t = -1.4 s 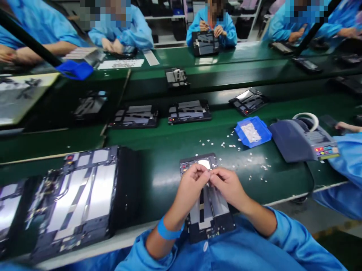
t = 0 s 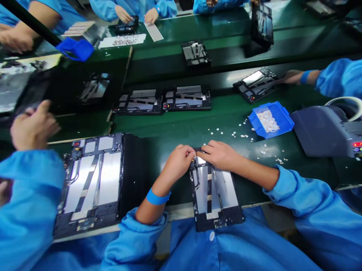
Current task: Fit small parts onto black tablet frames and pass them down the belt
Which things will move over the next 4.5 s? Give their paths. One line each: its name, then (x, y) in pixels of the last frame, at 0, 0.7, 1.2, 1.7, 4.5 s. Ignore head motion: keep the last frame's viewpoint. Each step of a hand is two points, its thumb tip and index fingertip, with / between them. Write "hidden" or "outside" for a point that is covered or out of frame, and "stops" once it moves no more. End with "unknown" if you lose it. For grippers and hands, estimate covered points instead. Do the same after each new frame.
black tablet frame with silver panels: (215, 191) (216, 192) (216, 191) (216, 191) (112, 185)
black tablet frame with silver panels: (187, 98) (187, 98) (187, 98) (187, 98) (142, 103)
left hand: (193, 152)/(194, 158) (193, 153)/(194, 159) (186, 158)/(186, 161) (194, 156)/(190, 149) (144, 107)/(143, 110)
right hand: (204, 157)/(198, 155) (204, 157)/(199, 155) (204, 157)/(199, 155) (205, 156)/(195, 153) (154, 95)/(160, 97)

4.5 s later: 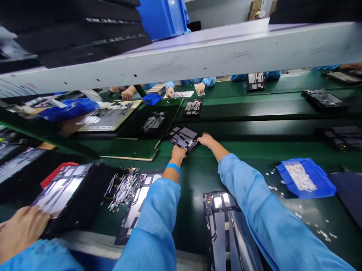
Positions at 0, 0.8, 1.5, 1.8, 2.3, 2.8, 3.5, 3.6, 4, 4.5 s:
black tablet frame with silver panels: (184, 138) (236, 248) (240, 255) (243, 257) (246, 262) (245, 261) stops
left hand: (186, 142)/(183, 143) outside/(208, 236) (218, 244)/(212, 215) (216, 200)/(228, 195) (219, 200)/(223, 203) (221, 205)/(223, 205) (221, 208)/(221, 209) (221, 207)/(218, 208) (220, 206)/(216, 206) (222, 211)/(219, 213)
right hand: (196, 135)/(199, 136) outside outside/(261, 243) (270, 242)/(266, 213) (226, 201)/(221, 201) (226, 203)/(223, 202) (261, 194)/(260, 198) (297, 185)/(295, 187) (243, 206)/(241, 208) (231, 207)/(228, 211)

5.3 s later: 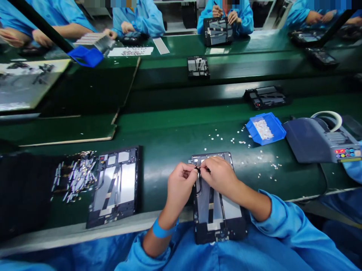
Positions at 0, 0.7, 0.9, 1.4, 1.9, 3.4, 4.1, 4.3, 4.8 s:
left hand: (195, 170)/(193, 172) (193, 171)/(190, 172) (190, 172)/(186, 172) (191, 169)/(187, 171) (187, 176)/(194, 170) (185, 173)/(193, 167) (185, 172)/(192, 165) (185, 170)/(191, 164) (190, 170)/(195, 161)
right hand: (204, 168)/(202, 170) (210, 162)/(210, 166) (217, 161)/(215, 165) (197, 169)/(196, 171) (204, 164)/(203, 170) (200, 159)/(201, 165) (201, 158)/(202, 163) stops

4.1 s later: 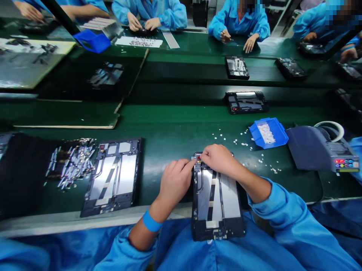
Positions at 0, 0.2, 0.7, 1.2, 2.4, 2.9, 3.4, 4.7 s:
left hand: (187, 168)/(195, 162) (187, 166)/(193, 160) (192, 166)/(198, 158) (188, 159)/(198, 156) (190, 171)/(197, 165) (190, 170)/(197, 168) (188, 167)/(194, 163) (192, 165)/(196, 161)
right hand: (204, 155)/(204, 161) (204, 155)/(205, 161) (203, 155)/(205, 160) (206, 167)/(198, 163) (209, 166)/(199, 163) (207, 166)/(200, 165) (209, 157)/(204, 155) (201, 162)/(201, 153)

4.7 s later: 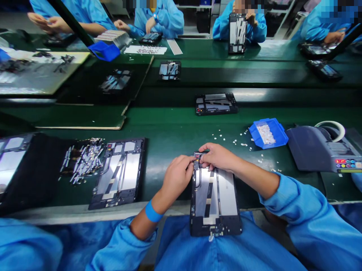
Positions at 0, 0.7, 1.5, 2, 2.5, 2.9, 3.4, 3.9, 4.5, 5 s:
left hand: (192, 163)/(196, 160) (196, 157)/(204, 157) (191, 163)/(195, 160) (191, 163)/(195, 159) (192, 163)/(196, 160) (192, 163)/(196, 160) (193, 163)/(197, 162) (194, 161)/(195, 162) (194, 160)/(194, 162) (193, 154)/(194, 154)
right hand: (200, 161)/(200, 153) (209, 158)/(206, 151) (206, 148)/(207, 147) (201, 146)/(203, 145) (198, 149)/(199, 148) (200, 148)/(201, 148) (201, 147)/(202, 146) (202, 147)/(203, 144) (203, 148)/(203, 147) (202, 158)/(196, 158)

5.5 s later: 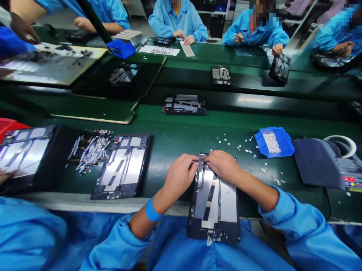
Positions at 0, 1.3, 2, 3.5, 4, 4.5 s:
left hand: (195, 163)/(198, 161) (198, 163)/(202, 164) stops
right hand: (206, 162)/(203, 164) (206, 162)/(207, 164) (206, 161)/(206, 165) (207, 161)/(208, 162) (205, 160)/(206, 163) (213, 164)/(211, 164)

